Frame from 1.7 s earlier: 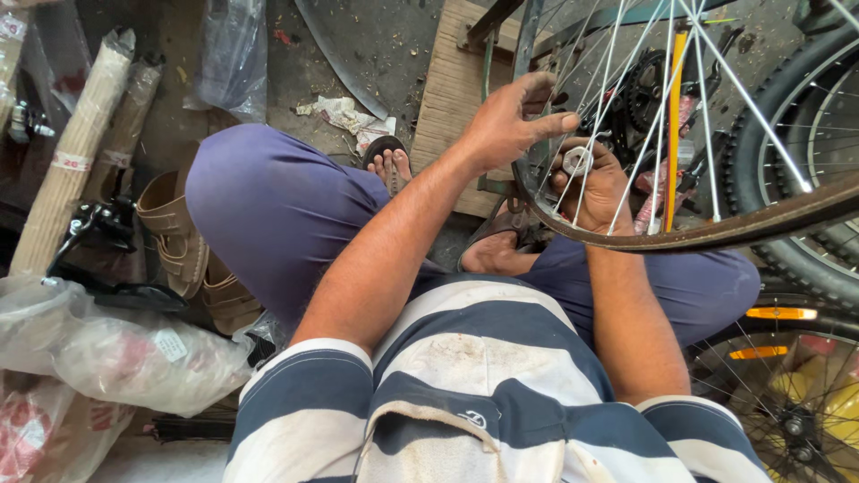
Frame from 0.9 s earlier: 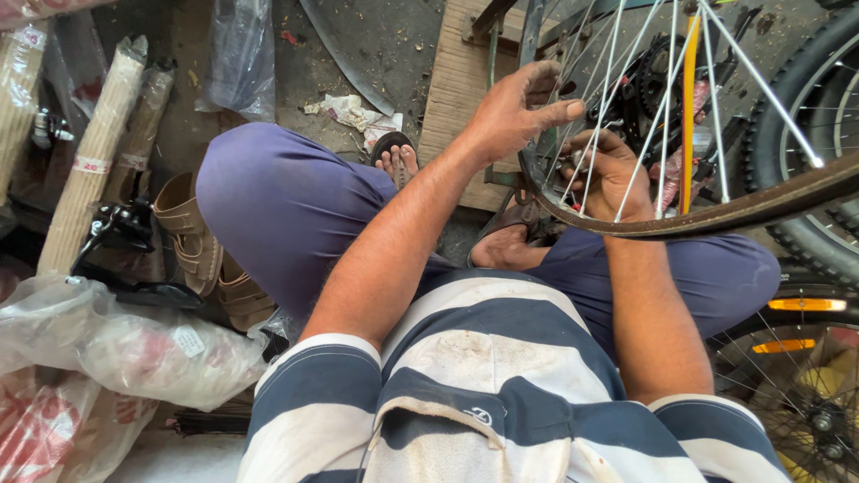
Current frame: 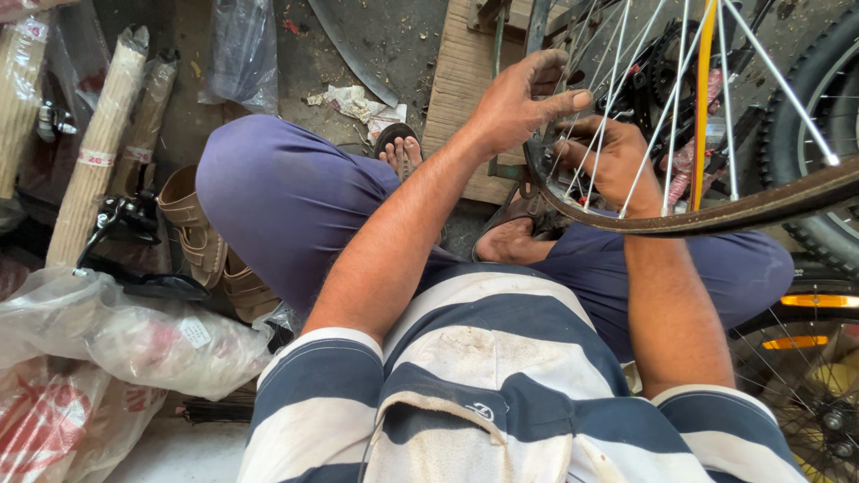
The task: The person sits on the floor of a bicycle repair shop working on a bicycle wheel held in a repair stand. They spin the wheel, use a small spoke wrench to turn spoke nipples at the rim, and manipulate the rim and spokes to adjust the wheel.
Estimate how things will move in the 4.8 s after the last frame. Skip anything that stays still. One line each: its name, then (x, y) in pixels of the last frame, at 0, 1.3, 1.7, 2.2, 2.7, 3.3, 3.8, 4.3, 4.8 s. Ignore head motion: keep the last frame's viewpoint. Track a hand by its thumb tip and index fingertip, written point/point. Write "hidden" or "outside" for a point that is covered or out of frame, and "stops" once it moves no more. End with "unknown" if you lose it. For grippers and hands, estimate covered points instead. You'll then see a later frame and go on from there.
bicycle wheel with dark rim and silver spokes: (682, 91) (689, 91) (680, 88) (684, 91) (695, 84) (682, 84) (684, 91) (692, 82) (711, 56)
small round metal spoke wrench: (560, 146) (553, 145) (572, 131) (564, 154) (573, 170) (562, 157) (563, 158) (580, 174) (599, 191)
left hand: (582, 102)/(560, 54) (598, 112)/(566, 52) (577, 92)/(558, 45) (592, 111)/(568, 66) (611, 122)/(588, 89) (603, 120)/(578, 79) (603, 119)/(575, 82) (611, 120)/(582, 89) (639, 112)/(602, 101)
right hand: (558, 146)/(557, 136) (536, 163)/(555, 145) (575, 137)/(573, 115) (570, 151)/(564, 128) (592, 175)/(574, 148) (551, 169)/(566, 158) (547, 164)/(554, 150) (552, 171)/(565, 148) (613, 191)/(592, 165)

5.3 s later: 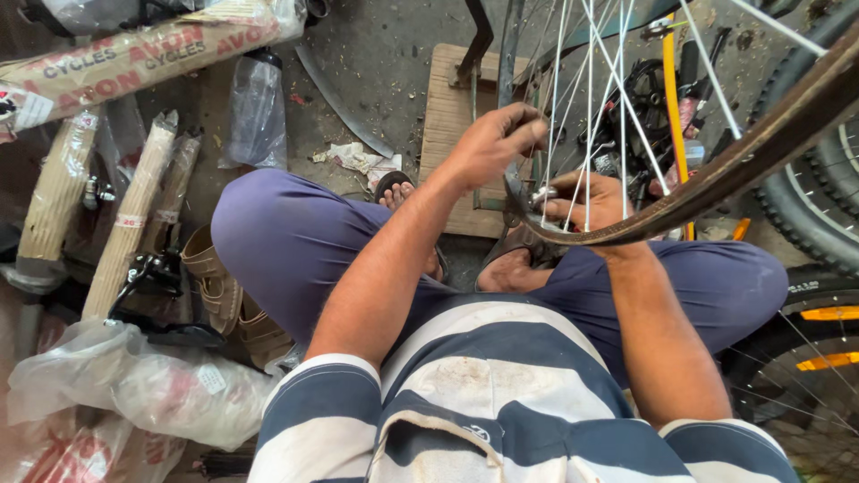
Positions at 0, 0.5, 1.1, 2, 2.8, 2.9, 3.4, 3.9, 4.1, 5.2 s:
bicycle wheel with dark rim and silver spokes: (644, 94) (634, 113) outside (658, 88) (635, 121) (641, 113) (669, 34) (652, 65) (648, 89) (634, 119)
small round metal spoke wrench: (542, 196) (529, 188) (523, 172) (511, 140) (549, 200) (549, 201) (539, 196) (529, 186) hidden hidden
left hand: (543, 129)/(545, 124) (542, 149)/(545, 137) (542, 191)/(529, 165) (520, 152)/(528, 134) (538, 208)/(563, 184) (542, 210)/(566, 186) (551, 202)/(538, 193) (528, 180)/(521, 175) (558, 163)/(555, 143) (545, 188)/(529, 170)
right hand: (548, 202)/(548, 185) (539, 192)/(536, 172) (532, 222)/(539, 215) (575, 240)/(585, 227) (551, 234)/(557, 224) (555, 235)/(562, 223) (543, 228)/(552, 229) (533, 199)/(538, 176) (551, 174)/(556, 160) (546, 224)/(541, 202)

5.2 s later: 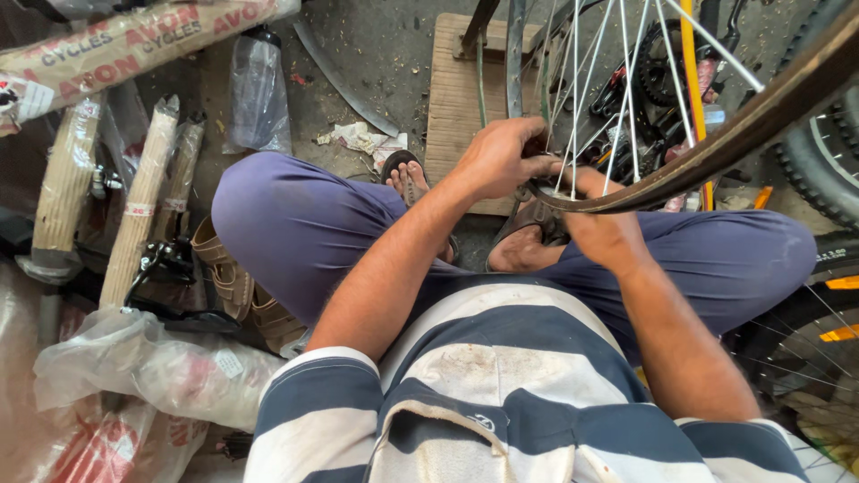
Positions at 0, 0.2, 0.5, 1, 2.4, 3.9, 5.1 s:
bicycle wheel with dark rim and silver spokes: (651, 81) (658, 75) (679, 27) (672, 54) outside (596, 99) (636, 92)
small round metal spoke wrench: hidden hidden (573, 179) (531, 129) (570, 177) hidden (552, 143)
left hand: (557, 159)/(540, 141) (557, 159)/(534, 138) (566, 179)/(585, 158) (544, 144)/(550, 123) (558, 176)/(574, 156) (525, 214)/(537, 188) (551, 85)/(542, 70)
right hand: (558, 196)/(553, 174) (547, 200)/(551, 188) (578, 209)/(585, 204) (582, 211)/(599, 197) (577, 214)/(585, 198) (613, 131)/(592, 125) (553, 159)/(559, 126)

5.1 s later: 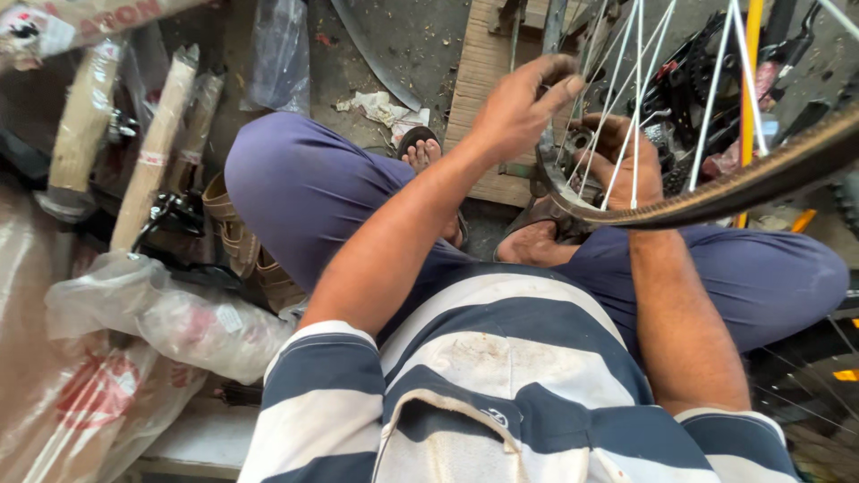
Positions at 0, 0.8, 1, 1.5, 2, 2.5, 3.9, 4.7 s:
bicycle wheel with dark rim and silver spokes: (678, 94) (702, 80) (705, 72) (726, 46) (711, 63) (698, 81) outside outside
small round metal spoke wrench: (578, 138) (579, 152) (579, 156) (579, 166) (570, 164) (572, 154) (591, 160) hidden
left hand: (585, 76)/(578, 58) (581, 163)/(570, 142) (579, 148)/(561, 121) (589, 183)/(577, 164) (569, 102)/(564, 88) (577, 119)/(579, 103) (576, 166)/(597, 152) (574, 99)/(575, 73)
right hand: (577, 155)/(589, 121) (578, 185)/(586, 159) (556, 183)/(565, 182) (574, 206)/(581, 207) (570, 176)/(576, 155) (572, 157)/(573, 134) (593, 191)/(605, 172) (587, 124)/(587, 102)

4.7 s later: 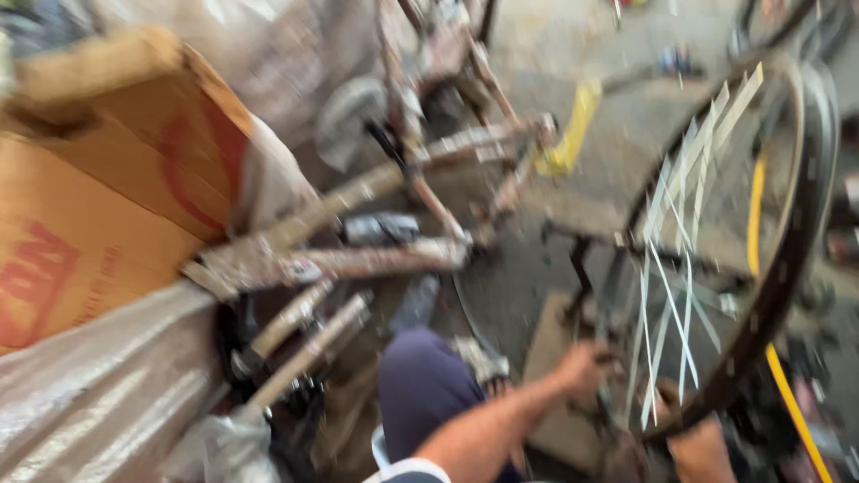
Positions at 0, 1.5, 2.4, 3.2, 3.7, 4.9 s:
bicycle wheel with dark rim and silver spokes: (711, 255) (722, 322) (718, 317) (706, 359) (704, 357) (705, 274)
small round metal spoke wrench: hidden (636, 416) (624, 411) (611, 384) (621, 404) (640, 407)
left hand: (627, 372)/(625, 355) (649, 425)/(644, 418) (643, 425)/(627, 397) (622, 393)/(626, 378) (621, 418)/(637, 398) (625, 406)/(659, 398)
right hand: (642, 396)/(640, 380) (640, 448)/(645, 446) (627, 437)/(636, 439) (648, 440)/(662, 434) (651, 438)/(666, 433) (690, 410)/(706, 406)

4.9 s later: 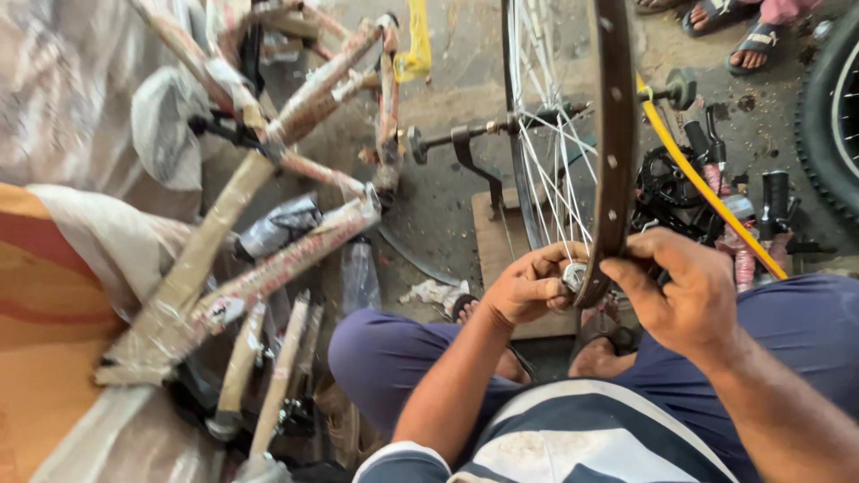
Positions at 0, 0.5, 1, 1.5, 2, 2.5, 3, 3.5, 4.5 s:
bicycle wheel with dark rim and silver spokes: (570, 127) (557, 112) (564, 105) (575, 101) (583, 98) (619, 189) (624, 175) (596, 123) (567, 163)
small round metal spoke wrench: (573, 276) (552, 279) (555, 273) (557, 267) (559, 262) (570, 267) (574, 273) (578, 282) hidden
left hand: (559, 284)/(587, 258) (560, 289)/(568, 268) (551, 229)/(552, 219) (554, 232)/(554, 224) (556, 237)/(557, 230) (560, 240)/(557, 228) (579, 269)/(560, 257) (576, 283)/(585, 272) (551, 272)/(545, 258)
right hand: (608, 265)/(619, 254) (578, 287)/(568, 267) (570, 271)/(560, 257) (566, 265)/(559, 243) (571, 266)/(558, 258) (572, 276)/(579, 255) (585, 294)/(590, 281) (596, 313)/(599, 303) (558, 284)/(550, 270)

